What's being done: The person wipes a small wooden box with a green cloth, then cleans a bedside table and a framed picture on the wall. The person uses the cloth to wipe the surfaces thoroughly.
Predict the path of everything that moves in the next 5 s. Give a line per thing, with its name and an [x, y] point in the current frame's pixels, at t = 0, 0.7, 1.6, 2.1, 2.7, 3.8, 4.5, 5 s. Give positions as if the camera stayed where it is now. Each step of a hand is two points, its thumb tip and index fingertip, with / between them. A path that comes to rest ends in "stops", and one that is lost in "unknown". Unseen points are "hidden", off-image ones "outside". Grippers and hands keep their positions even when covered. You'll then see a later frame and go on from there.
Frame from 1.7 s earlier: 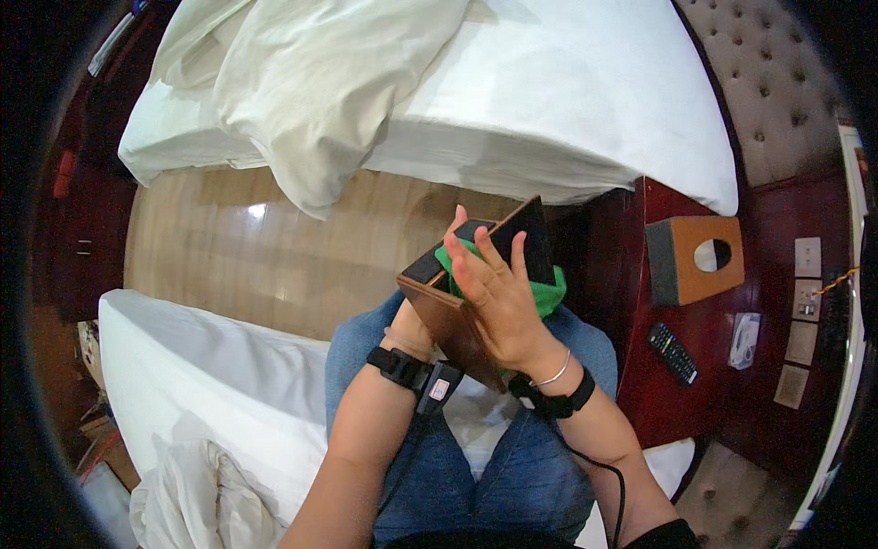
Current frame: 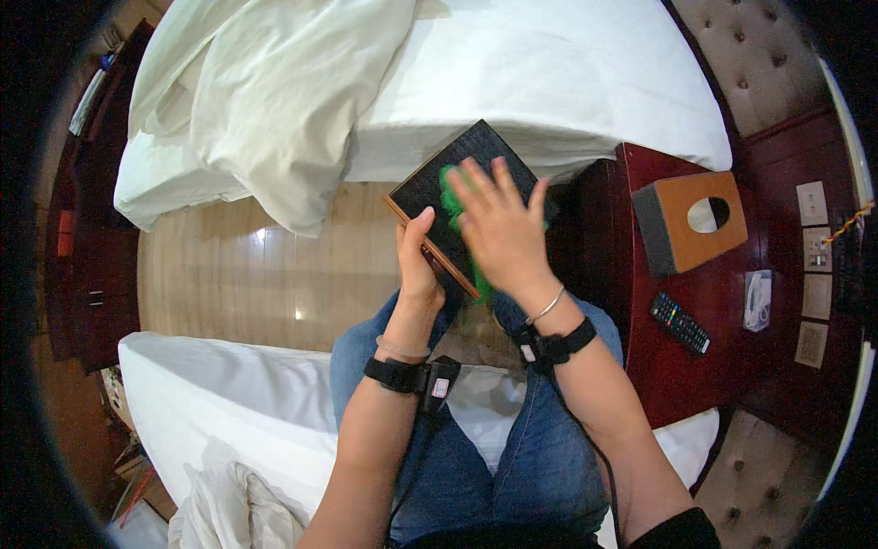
black and brown wooden organizer box: [464, 203] [453, 206] [436, 216] [444, 224] [449, 229] [485, 247] [467, 232] [467, 230]
green cloth: [469, 220] [512, 209] [445, 220] [509, 201] [491, 212] hidden [552, 200] [503, 239]
left hand: [419, 211]/[436, 201] [428, 218]/[419, 204] [386, 227]/[423, 209] [391, 227]/[434, 209] [398, 215]/[447, 197] [430, 214]/[488, 213] [418, 212]/[477, 209] [409, 213]/[459, 199]
right hand: [469, 217]/[458, 175] [524, 178]/[530, 141] [448, 233]/[456, 176] [484, 215]/[495, 183] [495, 218]/[465, 191] [514, 218]/[498, 212] [583, 197]/[570, 167] [508, 248]/[490, 221]

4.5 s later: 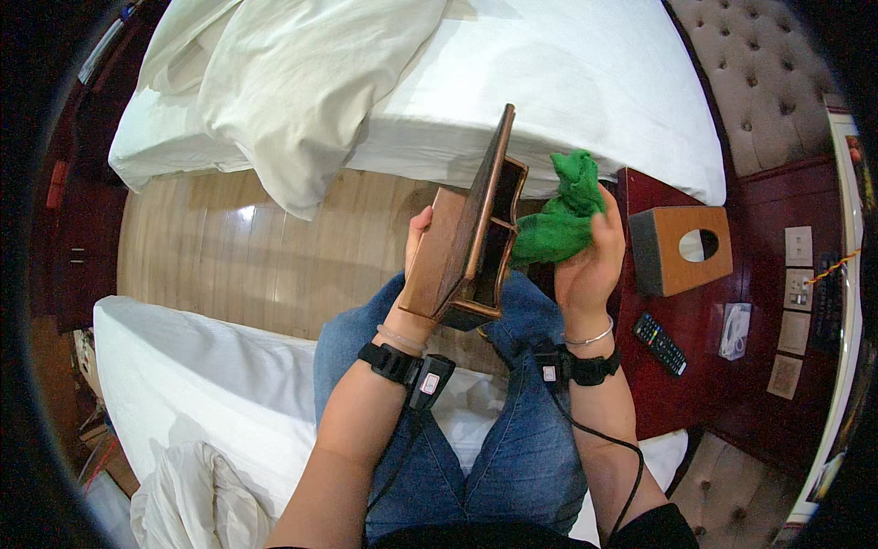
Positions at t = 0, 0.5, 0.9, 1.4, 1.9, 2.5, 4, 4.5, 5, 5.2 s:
black and brown wooden organizer box: [469, 233] [471, 231] [494, 225] [491, 230] [460, 213] [467, 249] [461, 185] [470, 192] [481, 239] [481, 231]
green cloth: [562, 213] [511, 244] [519, 300] [530, 299] [574, 262] [595, 197] [539, 222] [558, 244] [455, 218] [438, 217]
left hand: [424, 207]/[483, 212] [417, 206]/[467, 200] [424, 200]/[470, 193] [426, 192]/[469, 195] [407, 194]/[456, 189] [439, 223]/[500, 235] [403, 188]/[437, 184] [424, 195]/[450, 191] [418, 201]/[464, 197] [426, 206]/[449, 194]
right hand: [593, 214]/[583, 184] [514, 253]/[501, 224] [539, 237]/[527, 212] [560, 237]/[528, 237] [627, 219]/[596, 207] [575, 237]/[588, 166] [526, 218]/[534, 210] [606, 177]/[610, 184] [486, 260]/[490, 180] [447, 239]/[452, 180]

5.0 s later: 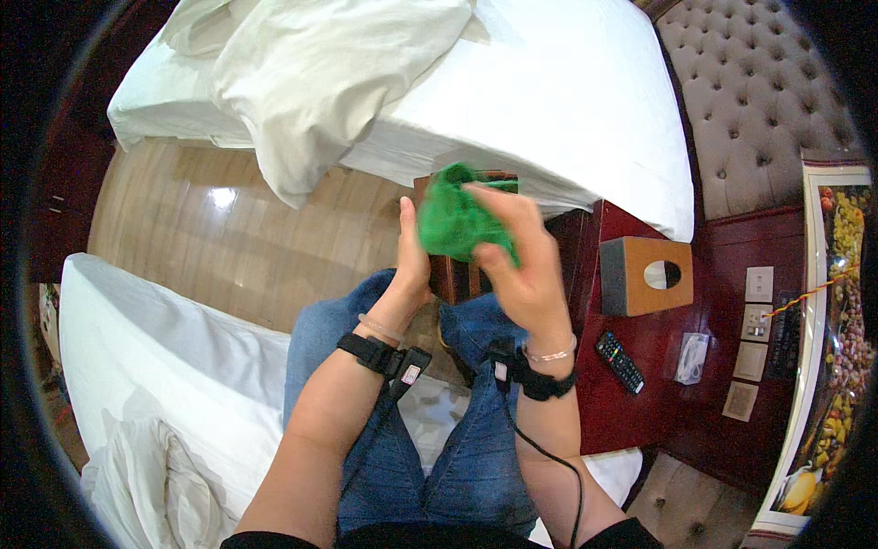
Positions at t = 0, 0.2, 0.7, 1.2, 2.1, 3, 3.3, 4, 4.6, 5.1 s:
black and brown wooden organizer box: [464, 247] [465, 240] [454, 216] [460, 253] [430, 248] [418, 204] [433, 209] [427, 175] [461, 211] [457, 196]
green cloth: [460, 217] [433, 218] [412, 214] [457, 202] [413, 203] [389, 210] [415, 210] [399, 239] [493, 242] [447, 253]
left hand: [411, 203]/[453, 206] [417, 209]/[438, 201] [389, 201]/[417, 190] [437, 211]/[437, 233] [387, 208]/[400, 199] [372, 200]/[380, 183] [413, 224]/[421, 198] [370, 211]/[426, 191] [405, 221]/[404, 239] [404, 224]/[400, 241]
right hand: [483, 256]/[494, 188] [438, 239]/[450, 187] [423, 263]/[440, 206] [495, 214]/[520, 174] [462, 228]/[472, 190] [437, 254]/[458, 204] [429, 245]/[469, 189] [427, 241]/[460, 181] [520, 214]/[538, 191] [470, 259]/[482, 196]

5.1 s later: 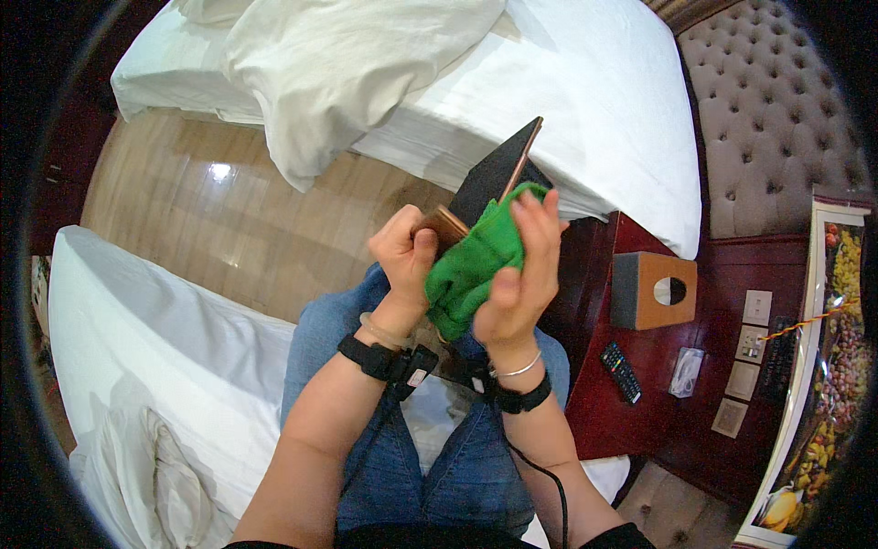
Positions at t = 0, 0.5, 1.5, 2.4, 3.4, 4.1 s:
black and brown wooden organizer box: [487, 199] [495, 209] [498, 241] [448, 195] [451, 204] [442, 185]
green cloth: [480, 261] [481, 258] [520, 260] [481, 241] [468, 244] [486, 235]
left hand: [433, 224]/[420, 238] [429, 234]/[428, 244] [465, 246]/[430, 249] [414, 202]/[455, 202] [420, 207]/[456, 209] [412, 206]/[432, 206]
right hand: [507, 270]/[520, 203] [496, 287]/[494, 233] [563, 223]/[545, 227] [492, 225]/[498, 206] [487, 216]/[494, 218] [452, 242]/[451, 222]

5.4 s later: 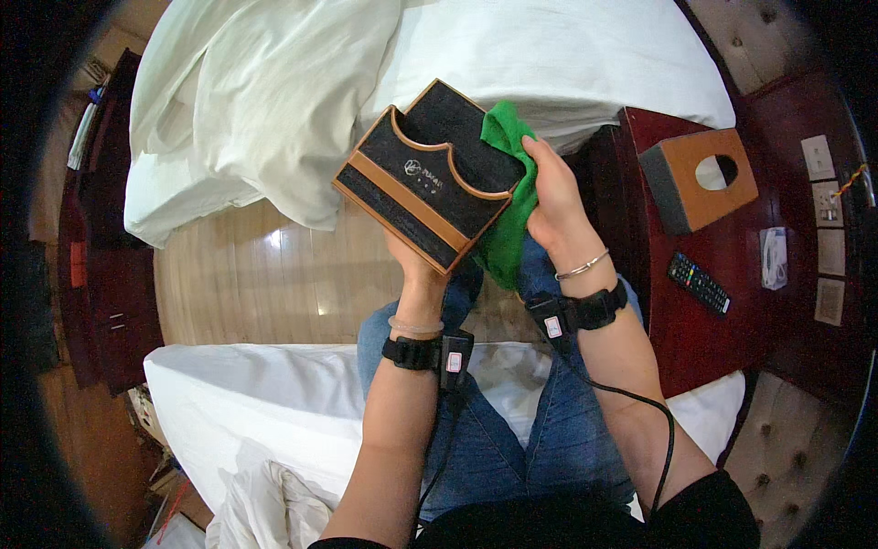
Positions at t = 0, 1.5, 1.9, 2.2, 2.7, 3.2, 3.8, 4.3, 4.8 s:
black and brown wooden organizer box: [428, 178] [429, 170] [369, 198] [376, 194] [484, 175] [472, 176] [480, 189] [499, 208] [453, 237]
green cloth: [510, 192] [465, 225] [424, 232] [435, 229] [567, 217] [641, 152] [478, 207] [558, 170] [472, 194]
left hand: [387, 206]/[408, 184] [408, 199]/[469, 169] [426, 218]/[451, 186] [431, 228]/[438, 196] [409, 178]/[460, 166] [432, 185]/[445, 170] [486, 212]/[444, 185] [517, 241]/[474, 185] [477, 220]/[442, 191]
right hand: [526, 139]/[501, 131] [577, 113]/[553, 95] [453, 220]/[472, 151] [447, 226]/[467, 157] [526, 206]/[519, 156] [683, 162]/[663, 129] [490, 227]/[475, 188] [570, 139]/[559, 137] [479, 219]/[469, 197]

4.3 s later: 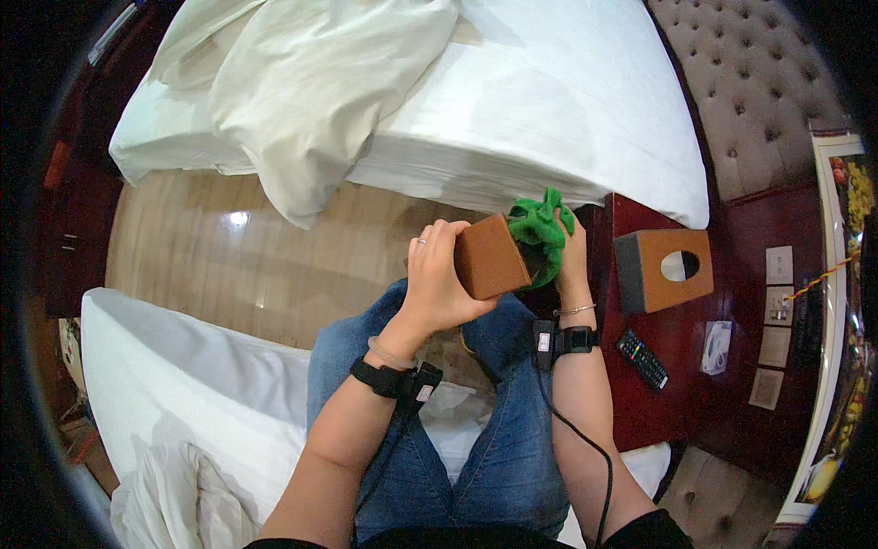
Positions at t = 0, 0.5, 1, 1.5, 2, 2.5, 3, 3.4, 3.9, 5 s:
black and brown wooden organizer box: [483, 255] [430, 270] [459, 242] [459, 269] [409, 222] [416, 221] [493, 258] [676, 388] [676, 414] [640, 405]
green cloth: [539, 233] [461, 236] [529, 224] [531, 221] [439, 246] [479, 346] [533, 369] [636, 467] [648, 466] [634, 452]
black remote control: [641, 360] [641, 360] [641, 360] [641, 360] [641, 360] [641, 360] [641, 360] [637, 359] [634, 358] [696, 395]
left hand: [490, 289]/[468, 229] [455, 260]/[432, 225] [474, 268]/[436, 219] [444, 223]/[446, 252] [385, 207]/[414, 213] [343, 204]/[379, 190] [421, 250]/[447, 241] [599, 341]/[600, 324] [607, 358]/[623, 337] [668, 405]/[676, 383]
right hand: [559, 209]/[548, 205] [461, 261]/[457, 238] [545, 204]/[551, 197] [535, 209]/[542, 199] [453, 295]/[434, 271] [474, 327]/[463, 316] [550, 317]/[527, 295] [672, 438]/[673, 417] [673, 444]/[650, 458] [653, 431]/[651, 421]

